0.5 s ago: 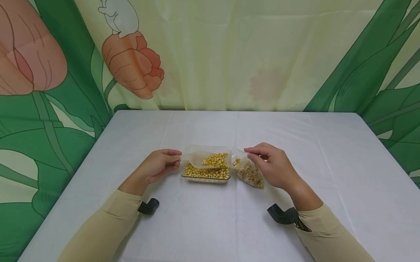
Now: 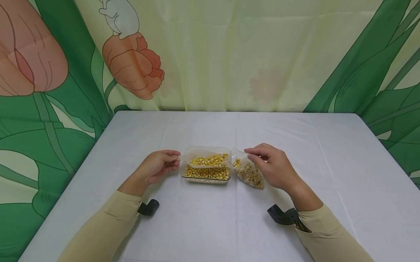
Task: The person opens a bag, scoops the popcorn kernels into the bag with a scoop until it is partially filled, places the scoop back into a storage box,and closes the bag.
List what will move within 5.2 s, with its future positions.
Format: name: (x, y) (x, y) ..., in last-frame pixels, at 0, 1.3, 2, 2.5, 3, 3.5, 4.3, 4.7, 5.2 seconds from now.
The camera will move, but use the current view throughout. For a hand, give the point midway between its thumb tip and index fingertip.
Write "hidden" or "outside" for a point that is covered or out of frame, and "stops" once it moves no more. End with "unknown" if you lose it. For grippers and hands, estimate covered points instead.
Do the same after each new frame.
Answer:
translucent plastic scoop: (200, 159) (216, 156) (221, 155) (222, 154) (221, 151) (220, 149) (197, 150) (195, 157) (195, 159)
left hand: (180, 157) (193, 151) (199, 148) (203, 146) (203, 144) (199, 142) (175, 142) (177, 148) (176, 152)

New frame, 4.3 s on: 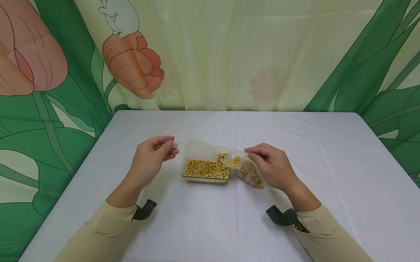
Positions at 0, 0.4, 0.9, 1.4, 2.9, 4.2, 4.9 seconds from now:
translucent plastic scoop: (197, 150) (195, 156) (195, 159) (187, 158) stops
left hand: (175, 142) (177, 147) (176, 151) (170, 143) (232, 163) (238, 162) (236, 147)
right hand: (250, 154) (252, 151) (252, 153) (253, 152) (256, 152) (256, 159) (256, 161)

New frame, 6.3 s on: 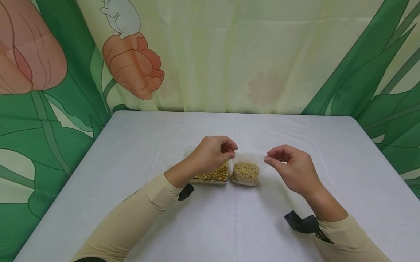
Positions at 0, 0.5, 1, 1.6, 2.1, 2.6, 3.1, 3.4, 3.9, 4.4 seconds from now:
right hand: (269, 159) (268, 159) (264, 159) (257, 158) (247, 155) (246, 155) (247, 156) (250, 156) (261, 157) (271, 156)

